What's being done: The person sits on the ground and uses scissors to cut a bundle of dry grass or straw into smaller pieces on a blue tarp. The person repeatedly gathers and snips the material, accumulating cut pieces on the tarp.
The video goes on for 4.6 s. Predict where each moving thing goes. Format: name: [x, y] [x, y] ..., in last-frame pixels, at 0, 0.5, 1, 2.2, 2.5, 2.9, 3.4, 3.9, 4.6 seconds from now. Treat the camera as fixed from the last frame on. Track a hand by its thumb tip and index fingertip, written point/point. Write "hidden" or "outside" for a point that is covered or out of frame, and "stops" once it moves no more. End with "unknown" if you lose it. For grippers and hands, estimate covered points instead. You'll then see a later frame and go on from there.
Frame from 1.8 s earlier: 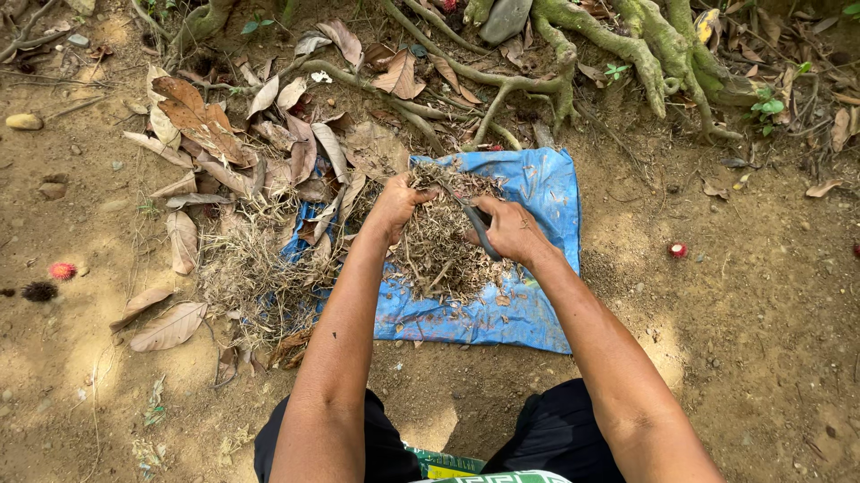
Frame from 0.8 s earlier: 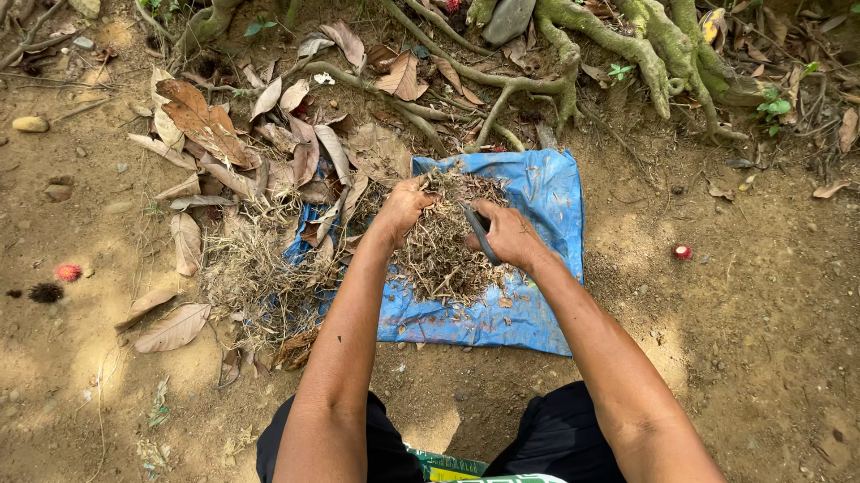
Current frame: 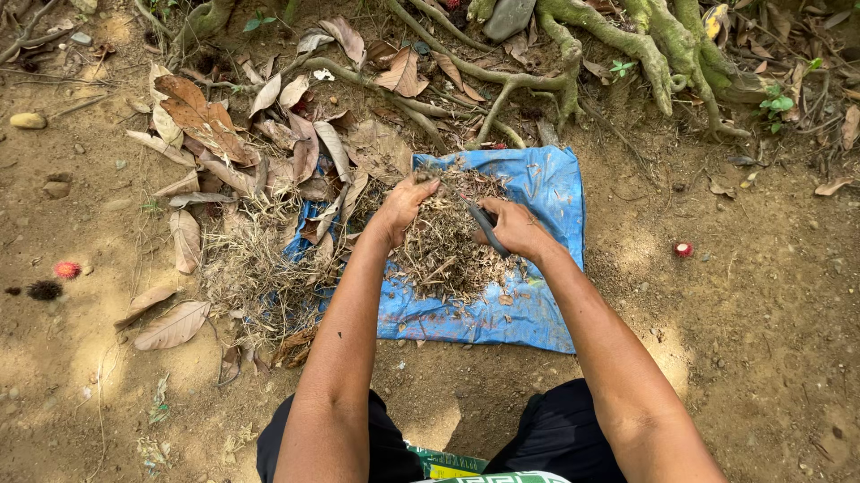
scissors with dark handles: [470, 209] [470, 209] [469, 209] [476, 187] [462, 186] [473, 180] [490, 162] [498, 159] [499, 158]
bundle of dry grass: [435, 182] [428, 187] [433, 190] [400, 167] [388, 167] [406, 171] [414, 182] [448, 181] [464, 188]
left hand: [439, 184]/[434, 180] [433, 190]/[434, 178] [436, 206]/[435, 192] [403, 168]/[408, 159] [379, 175]/[381, 166] [398, 176]/[392, 168] [393, 180]/[386, 170] [437, 186]/[442, 177] [476, 216]/[468, 204]
right hand: [472, 239]/[479, 224] [478, 239]/[480, 229] [474, 242]/[477, 220] [464, 226]/[468, 202] [447, 230]/[448, 203] [450, 213]/[448, 191] [459, 209]/[458, 173] [468, 198]/[475, 165] [476, 192]/[482, 173]

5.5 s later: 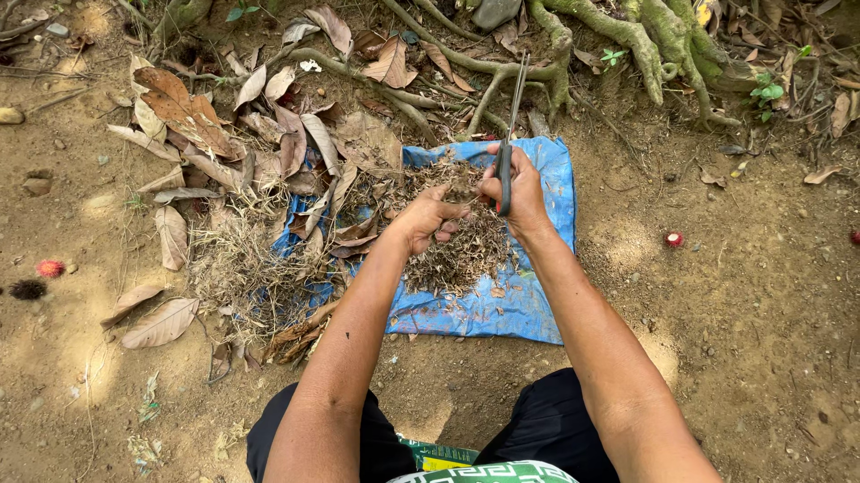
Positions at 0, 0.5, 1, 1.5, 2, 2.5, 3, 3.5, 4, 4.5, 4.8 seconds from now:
scissors with dark handles: [508, 145] [501, 148] [479, 198] [483, 202] [469, 207] stops
bundle of dry grass: [458, 189] [455, 186] [435, 190] [434, 189] [437, 192] [436, 193] [430, 192] [427, 194] [425, 181] [424, 192] [432, 190]
left hand: [466, 210]/[467, 195] [467, 200]/[461, 204] [437, 198]/[432, 198] [437, 197]/[437, 187] [438, 199]/[431, 188] [441, 203]/[443, 200] [437, 203]/[438, 195] [442, 204]/[435, 208] [431, 187]/[435, 188] [442, 200]/[439, 206] [451, 201]/[454, 204]
right hand: [480, 184]/[489, 151] [480, 182]/[489, 151] [476, 236]/[485, 213] [478, 239]/[484, 206] [473, 246]/[474, 218] [457, 238]/[467, 218] [469, 244]/[467, 225] [463, 250]/[473, 206] [465, 246]/[474, 221] [467, 242]/[469, 223] [471, 236]/[473, 217]

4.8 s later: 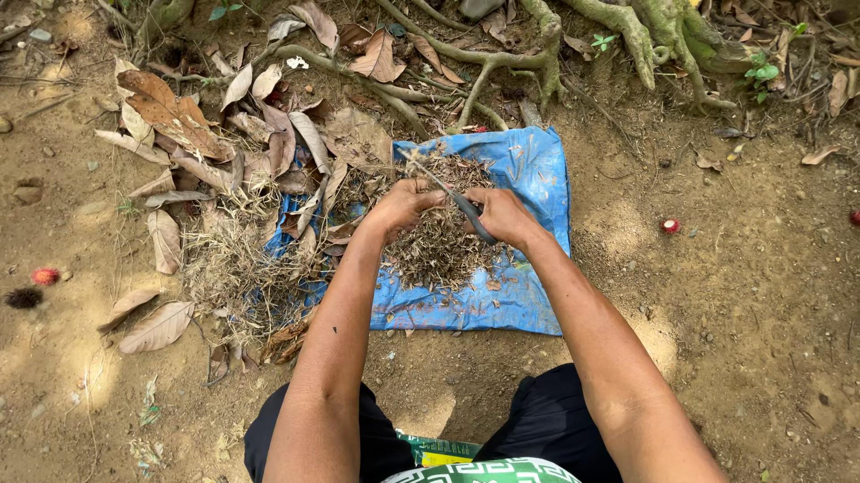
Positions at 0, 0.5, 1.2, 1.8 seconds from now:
scissors with dark handles: [457, 199] [468, 197] [474, 203] [466, 195]
bundle of dry grass: [422, 184] [408, 168] [399, 166] [413, 176]
left hand: [442, 195]/[445, 197] [417, 169]/[418, 172] [417, 165]/[410, 170] [423, 178]/[412, 166]
right hand: [463, 230]/[464, 210] [485, 226]/[478, 207] [473, 240]/[468, 213] [469, 236]/[474, 205]

